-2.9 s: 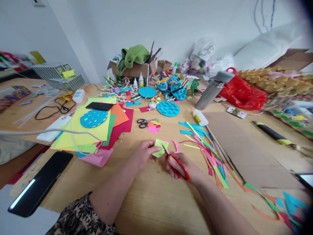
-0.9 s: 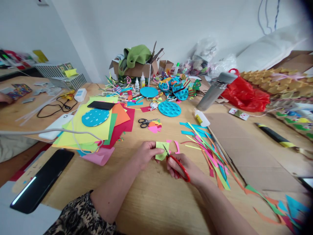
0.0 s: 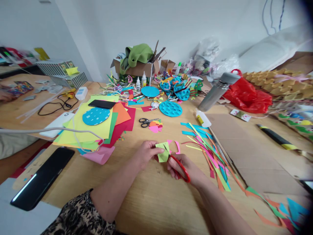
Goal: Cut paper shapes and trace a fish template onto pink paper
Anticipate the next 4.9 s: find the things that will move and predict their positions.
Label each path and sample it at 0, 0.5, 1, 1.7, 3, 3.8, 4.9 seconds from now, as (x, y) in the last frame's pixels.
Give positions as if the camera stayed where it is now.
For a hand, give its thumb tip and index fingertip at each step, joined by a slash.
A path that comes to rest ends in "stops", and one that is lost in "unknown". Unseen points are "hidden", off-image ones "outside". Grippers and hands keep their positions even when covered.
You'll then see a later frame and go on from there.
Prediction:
right hand: (168, 159)/(171, 172) (168, 159)/(171, 172) (168, 160)/(171, 172) (166, 160)/(170, 172) (171, 158)/(169, 169) (171, 160)/(166, 165) (164, 167)/(167, 169)

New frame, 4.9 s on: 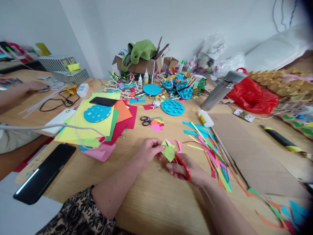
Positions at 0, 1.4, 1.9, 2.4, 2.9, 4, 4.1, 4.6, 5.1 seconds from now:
right hand: (165, 166)/(168, 168) (166, 161)/(168, 167) (172, 156)/(168, 165) (173, 156)/(168, 166) (172, 157)/(169, 167) (171, 158)/(170, 168) (171, 159)/(170, 168) (171, 159)/(170, 168) (169, 162)/(171, 169)

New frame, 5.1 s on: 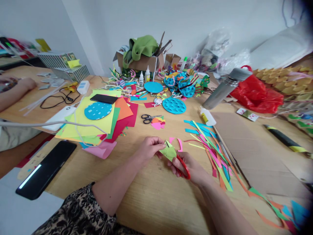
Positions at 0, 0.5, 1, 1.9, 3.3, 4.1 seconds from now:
red-handled scissors: (181, 165) (181, 165) (180, 165) (181, 165) (175, 159) (175, 159)
small light green paper piece: (169, 151) (169, 151) (168, 151) (171, 151) (162, 150) (162, 152)

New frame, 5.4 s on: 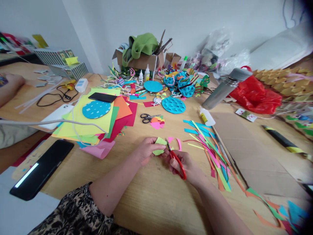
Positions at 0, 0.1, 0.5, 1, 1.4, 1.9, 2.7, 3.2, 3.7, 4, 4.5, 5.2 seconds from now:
small light green paper piece: (160, 146) (159, 144) (159, 144) (159, 146) (162, 140) (160, 138) stops
right hand: (169, 160)/(168, 164) (169, 160)/(168, 164) (170, 161)/(167, 165) (173, 170)/(175, 170) (174, 162)/(176, 165) (169, 157)/(170, 164) (168, 160)/(168, 164) (168, 160)/(168, 166) (168, 160)/(170, 167) (169, 161)/(169, 167) (170, 161)/(169, 168) (170, 159)/(170, 168)

